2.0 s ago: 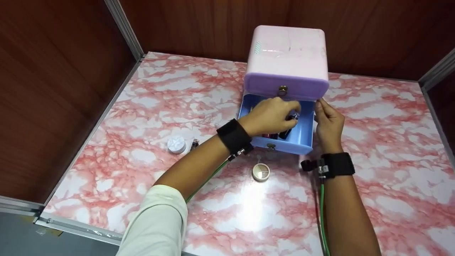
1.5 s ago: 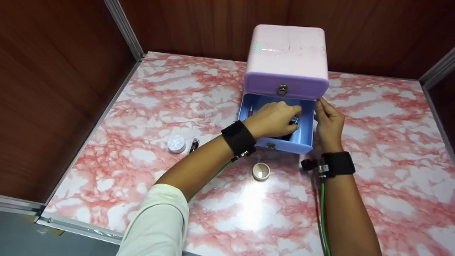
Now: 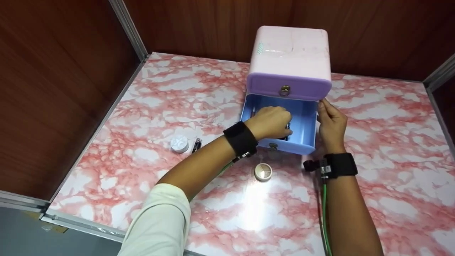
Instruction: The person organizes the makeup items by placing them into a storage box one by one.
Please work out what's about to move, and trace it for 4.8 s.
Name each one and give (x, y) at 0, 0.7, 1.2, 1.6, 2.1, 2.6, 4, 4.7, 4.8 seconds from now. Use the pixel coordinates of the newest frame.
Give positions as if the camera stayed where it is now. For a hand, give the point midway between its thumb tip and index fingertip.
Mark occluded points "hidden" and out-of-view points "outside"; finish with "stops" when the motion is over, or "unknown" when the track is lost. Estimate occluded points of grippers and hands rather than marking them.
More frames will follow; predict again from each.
black lipstick tube: (197, 146) (197, 146) (197, 146) (197, 146) (197, 146) (190, 154) (207, 128) (252, 124) (259, 124)
left hand: (290, 129) (288, 121) (254, 117) (236, 124) (217, 133) (204, 137) (224, 114) (269, 108) (275, 108)

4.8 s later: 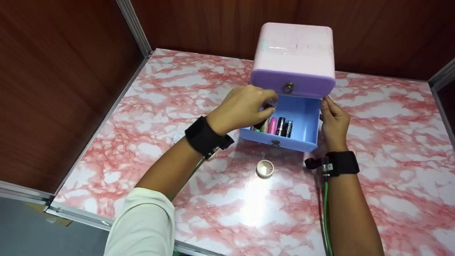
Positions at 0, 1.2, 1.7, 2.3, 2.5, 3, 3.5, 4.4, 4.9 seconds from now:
black lipstick tube: (263, 118) (304, 123) (305, 129) (301, 131) (300, 132) (299, 131) (299, 132) (294, 127) (294, 127)
left hand: (279, 104) (315, 110) (315, 120) (308, 123) (307, 123) (302, 126) (305, 119) (246, 109) (242, 127)
right hand: (327, 96) (327, 96) (328, 95) (327, 96) (327, 95) (327, 96) (326, 95) (328, 97) (328, 119)

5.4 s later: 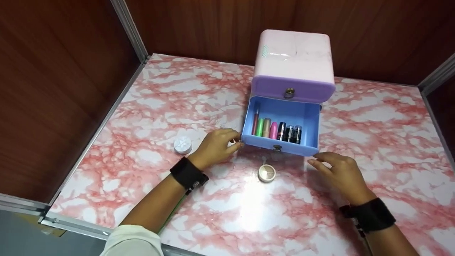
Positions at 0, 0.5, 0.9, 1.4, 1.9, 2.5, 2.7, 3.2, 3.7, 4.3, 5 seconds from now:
blue drawer with ring pull: (282, 127) (283, 127) (285, 123) (285, 117) (285, 112) (286, 108) stops
left hand: (245, 141) (245, 139) (248, 133) (250, 122) (252, 112) (253, 108) (253, 108) (254, 106) (257, 94) stops
right hand: (315, 157) (318, 153) (320, 143) (319, 131) (316, 120) (318, 116) (318, 116) (315, 116) (285, 124) (279, 123) (278, 125)

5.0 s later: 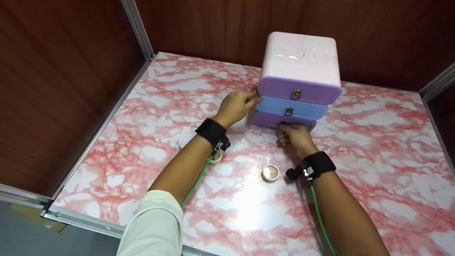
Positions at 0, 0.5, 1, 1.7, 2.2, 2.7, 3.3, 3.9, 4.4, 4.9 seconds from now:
purple drawer with ring pull: (284, 122) (283, 126) (283, 132) (282, 139) stops
round beige concealer pot: (270, 173) (270, 173) (270, 173) (270, 173) (270, 173) (270, 173) (269, 175) (269, 174) (276, 171) (278, 148)
right hand: (282, 126) (281, 137) (281, 151) (281, 166) (282, 170) (279, 173) (270, 171) (271, 173) (276, 171) (281, 152)

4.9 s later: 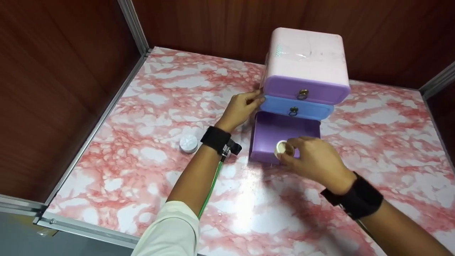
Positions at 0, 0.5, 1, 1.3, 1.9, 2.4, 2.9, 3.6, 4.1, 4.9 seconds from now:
round beige concealer pot: (284, 149) (275, 135) (268, 139) (264, 141) (261, 143) (260, 144) stops
right hand: (288, 154) (280, 137) (272, 142) (270, 143) (267, 145) (262, 146) stops

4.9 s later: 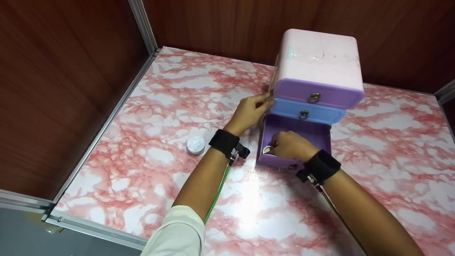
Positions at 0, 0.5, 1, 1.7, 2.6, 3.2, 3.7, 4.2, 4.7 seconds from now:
left hand: (277, 95) (276, 94) (277, 95) (276, 95) (277, 95) (277, 95) (276, 94) (250, 125) (240, 157)
right hand: (272, 150) (270, 149) (275, 144) (355, 106) (328, 155) (352, 108) (346, 108) stops

